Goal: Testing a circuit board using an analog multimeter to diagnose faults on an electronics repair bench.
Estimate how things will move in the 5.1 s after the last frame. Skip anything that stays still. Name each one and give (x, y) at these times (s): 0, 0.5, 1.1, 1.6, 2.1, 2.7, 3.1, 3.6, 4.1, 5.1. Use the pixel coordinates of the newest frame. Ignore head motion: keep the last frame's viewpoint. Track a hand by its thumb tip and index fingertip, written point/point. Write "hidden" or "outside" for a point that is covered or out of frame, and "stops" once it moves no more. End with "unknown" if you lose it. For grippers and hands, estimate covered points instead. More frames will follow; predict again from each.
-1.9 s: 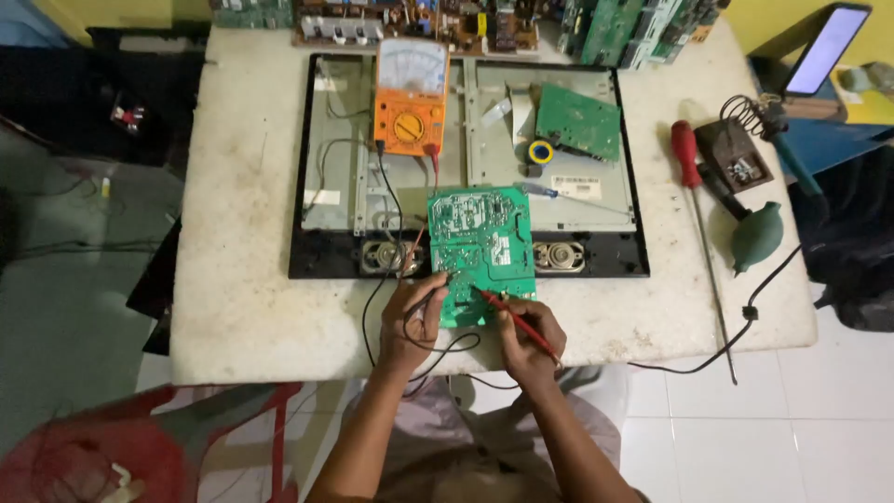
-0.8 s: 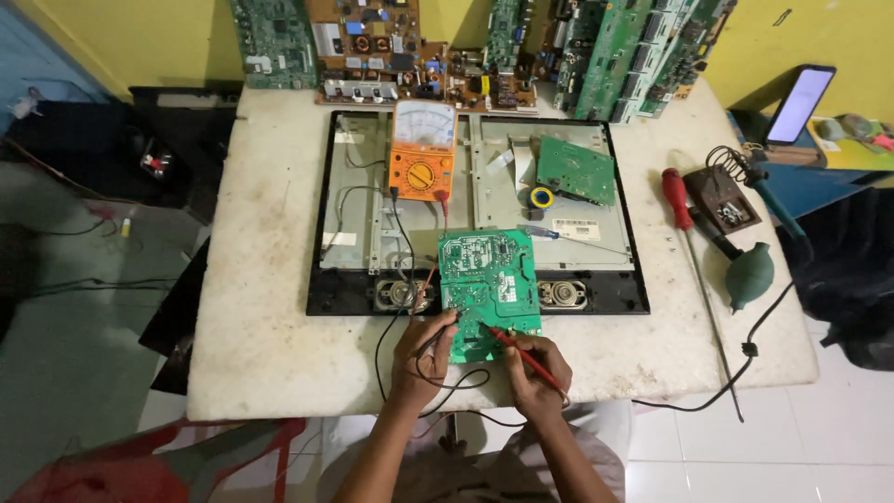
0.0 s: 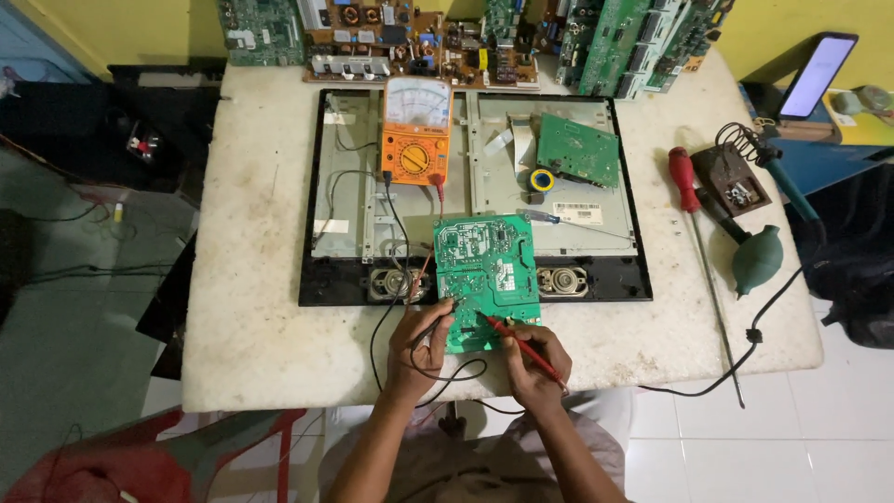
red multimeter probe: (525, 348) (526, 347) (533, 328) stops
right hand: (511, 338)/(517, 337) (511, 336)/(516, 335) (515, 312)/(527, 315) stops

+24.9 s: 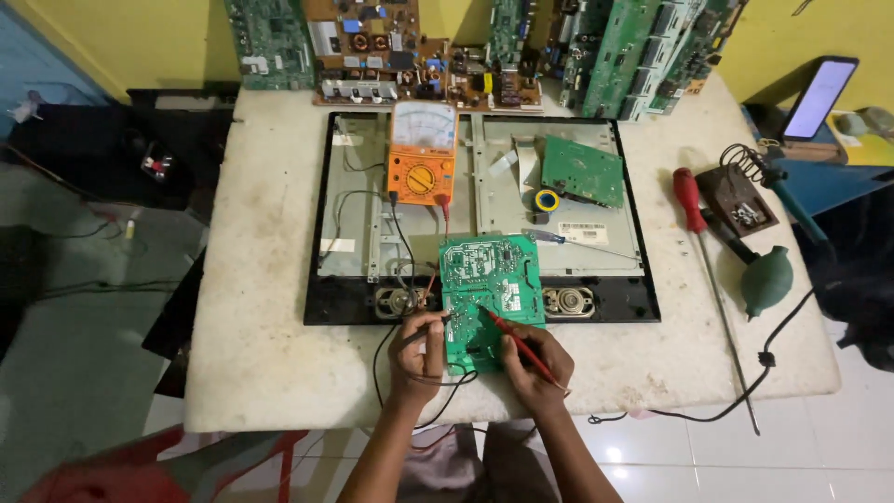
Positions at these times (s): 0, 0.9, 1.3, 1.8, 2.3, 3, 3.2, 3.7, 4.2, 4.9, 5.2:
right hand: (507, 338)/(517, 337) (507, 341)/(519, 338) (508, 338)/(514, 333) (504, 338)/(517, 336) (505, 338)/(519, 336) (507, 339)/(521, 338) (510, 339)/(522, 337) (507, 338)/(520, 334) (506, 337)/(520, 335) (509, 338)/(518, 331) (519, 325)/(521, 315)

